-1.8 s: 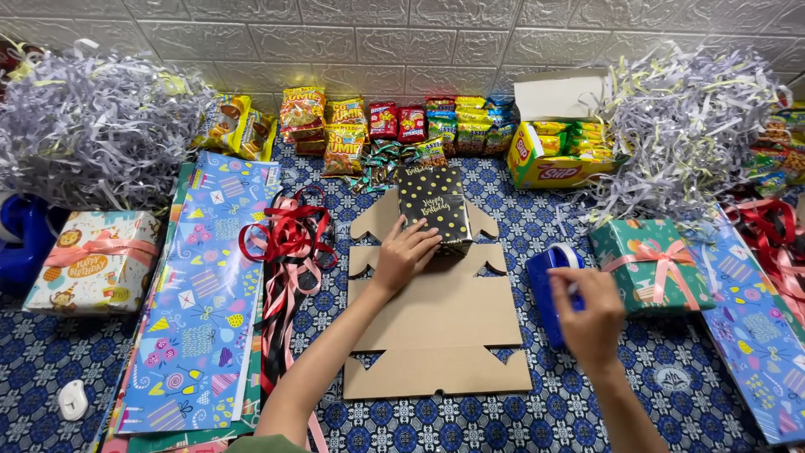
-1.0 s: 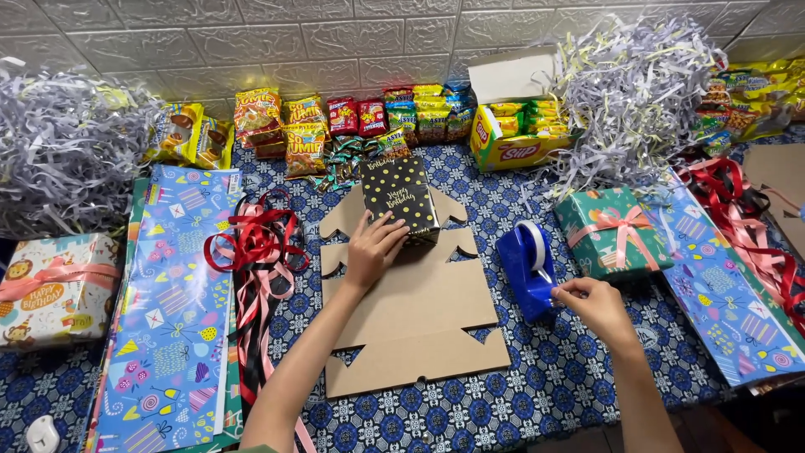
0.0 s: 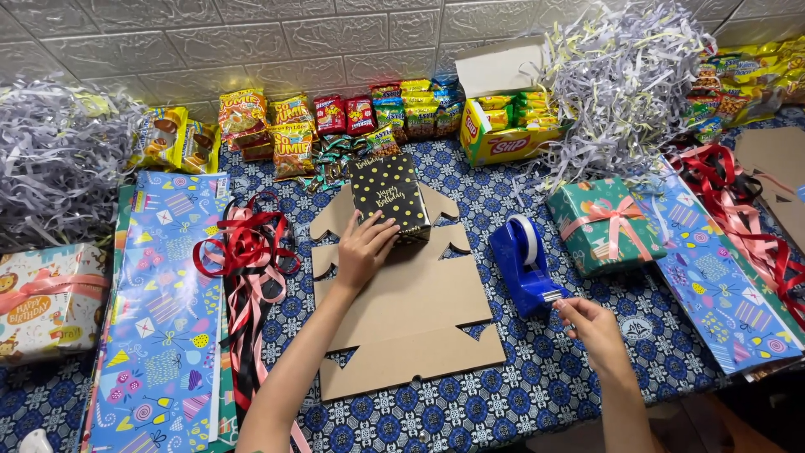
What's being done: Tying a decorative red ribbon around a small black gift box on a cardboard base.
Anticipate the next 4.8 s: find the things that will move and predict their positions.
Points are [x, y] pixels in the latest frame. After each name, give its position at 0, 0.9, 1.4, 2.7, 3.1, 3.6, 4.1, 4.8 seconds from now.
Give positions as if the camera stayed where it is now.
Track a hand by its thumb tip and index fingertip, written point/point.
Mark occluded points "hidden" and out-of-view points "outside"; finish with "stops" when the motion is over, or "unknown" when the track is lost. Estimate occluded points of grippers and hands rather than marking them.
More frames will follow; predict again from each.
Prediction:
piece of clear tape: [553, 298] [553, 305] [533, 309] [394, 224] [395, 223] [397, 223] hidden hidden
right hand: [559, 305]/[554, 309] [553, 315]/[550, 314] [528, 317]/[530, 307] [403, 241]/[403, 229] [403, 238]/[403, 231] [402, 234]/[402, 228] stops

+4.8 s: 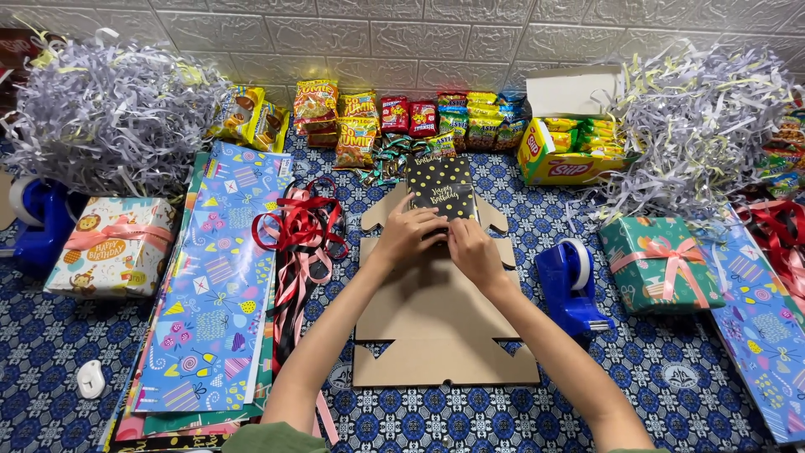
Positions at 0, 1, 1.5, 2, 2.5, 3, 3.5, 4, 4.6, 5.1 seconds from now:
black polka-dot gift box: [441, 194] [442, 193] [441, 194] [441, 194] [441, 194] [441, 197] [438, 208] [452, 205] [438, 221] [445, 253]
left hand: [446, 234]/[446, 226] [446, 231]/[447, 227] [445, 231]/[448, 227] [442, 231]/[448, 227] [439, 233]/[448, 216] [434, 219]/[407, 193] [403, 209]/[391, 201] [420, 212]/[422, 189] [418, 217]/[398, 219] [443, 252]/[396, 231]
right hand: [454, 234]/[454, 230] [450, 240]/[458, 220] [453, 231]/[459, 221] [460, 229]/[457, 222] [458, 231]/[459, 214] [461, 218]/[478, 193] [476, 227]/[469, 213] [482, 229]/[463, 230] [458, 247]/[473, 216] [471, 262]/[487, 238]

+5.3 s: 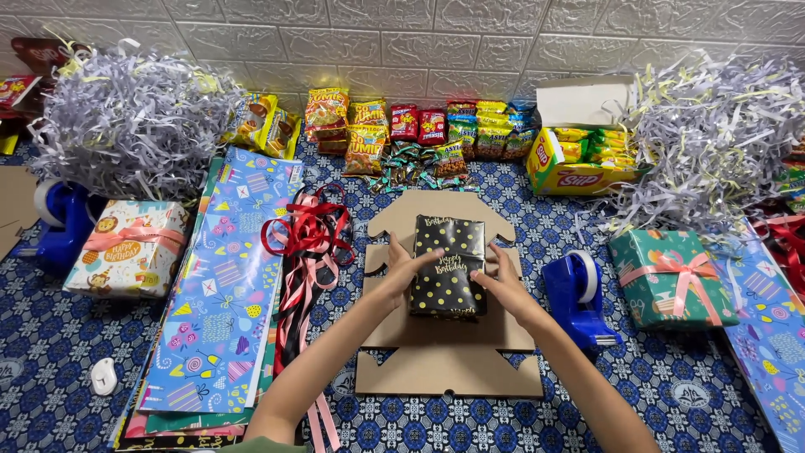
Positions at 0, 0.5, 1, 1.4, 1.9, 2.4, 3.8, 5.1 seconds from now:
black polka-dot gift box: [448, 266] [450, 267] [443, 243] [446, 267] [445, 271] [442, 272] stops
red satin ribbon: [307, 228] [307, 228] [307, 228] [307, 228] [307, 228] [307, 228] [307, 227] [126, 152]
left hand: [447, 253]/[392, 234] [424, 236]/[406, 220] [372, 218]/[405, 204] [410, 230]/[411, 225] [428, 250]/[418, 215] [422, 251]/[401, 221] [303, 249]/[297, 241] outside
right hand: [468, 271]/[488, 244] [478, 247]/[487, 226] [469, 257]/[491, 221] [476, 290]/[492, 276] [485, 319]/[457, 306] [457, 298]/[450, 262] stops

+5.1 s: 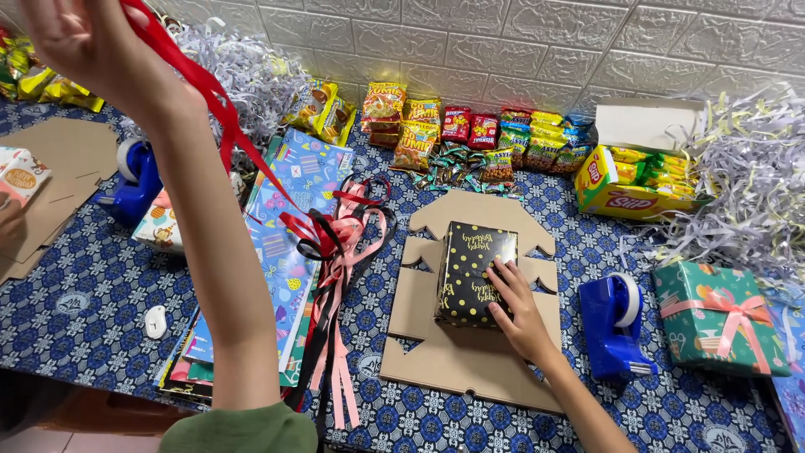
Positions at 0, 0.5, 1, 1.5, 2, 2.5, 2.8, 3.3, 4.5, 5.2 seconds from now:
black polka-dot gift box: [477, 274] [477, 272] [478, 271] [479, 275] [479, 275] [479, 275] [479, 275] [479, 275] [522, 248] [475, 266]
red satin ribbon: [226, 120] [268, 106] [319, 90] [505, 155] [479, 150] [496, 159] [506, 191] [518, 236] [448, 254] [425, 256]
right hand: [490, 302]/[487, 269] [489, 302]/[483, 269] [488, 302]/[482, 268] [516, 245]/[525, 220] [512, 207]/[506, 189] [612, 224]/[597, 217] [623, 227]/[611, 226] [560, 238]/[559, 245] [511, 305]/[531, 261] [475, 321]/[477, 269]

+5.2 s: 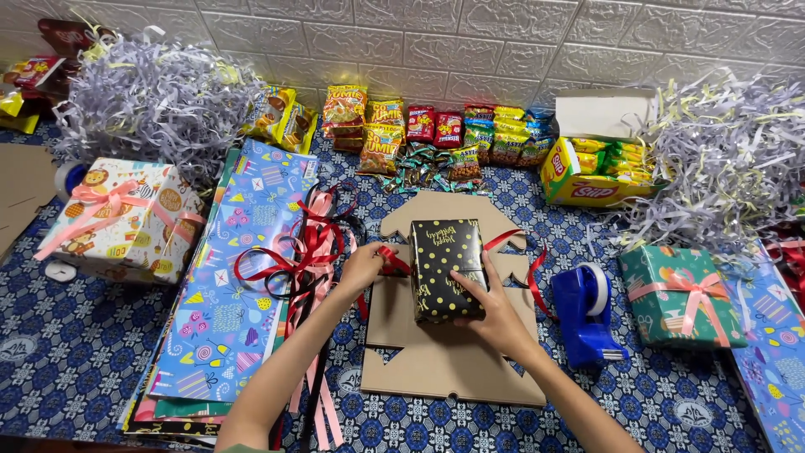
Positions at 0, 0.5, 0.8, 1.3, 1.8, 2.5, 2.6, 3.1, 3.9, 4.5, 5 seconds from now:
red satin ribbon: [398, 263] [397, 263] [399, 264] [390, 244] [396, 230] [465, 186] [466, 177] [483, 163] [512, 189] [504, 165] [502, 161]
left hand: [392, 254]/[398, 252] [391, 255]/[399, 251] [390, 254]/[397, 245] [369, 226]/[390, 213] [386, 205]/[402, 212] [450, 195]/[457, 193] [452, 191]/[458, 188] [480, 169]/[486, 162] [505, 147]/[509, 141] [523, 133]/[525, 123] [524, 132]/[514, 97]
right hand: [452, 325]/[450, 273] [515, 260]/[528, 253] [530, 279]/[539, 279] [554, 237]/[548, 256] [511, 232]/[502, 223] [503, 216]/[495, 208] [506, 206]/[493, 199] [519, 170]/[495, 158] [529, 145]/[517, 115] [522, 140]/[524, 139] [516, 144]/[519, 135]

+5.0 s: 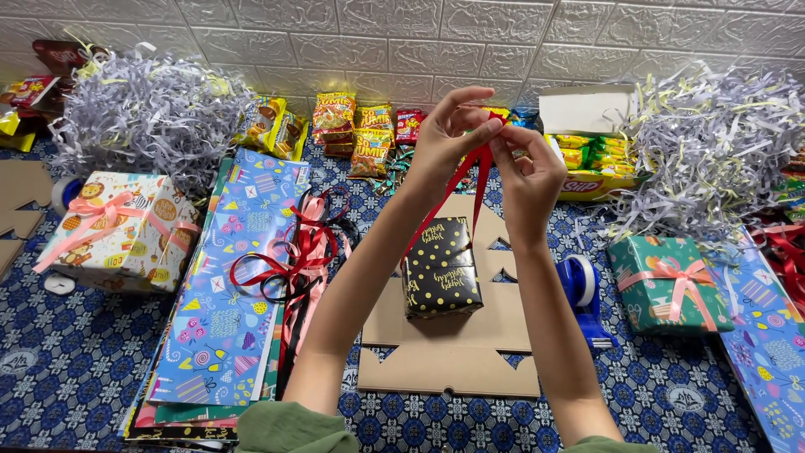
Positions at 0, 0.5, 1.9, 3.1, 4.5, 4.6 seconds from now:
red satin ribbon: [482, 154] [477, 158] [469, 169] [454, 188] [440, 193] [435, 195]
left hand: [500, 125]/[490, 92] [499, 128]/[487, 103] [476, 184]/[471, 166] [456, 175]/[441, 149] [438, 179]/[435, 172] [420, 182]/[418, 173]
right hand: [494, 136]/[497, 128] [479, 143]/[487, 133] [478, 151]/[488, 140] [455, 201]/[456, 194] [468, 208]/[458, 200] [485, 212]/[472, 207]

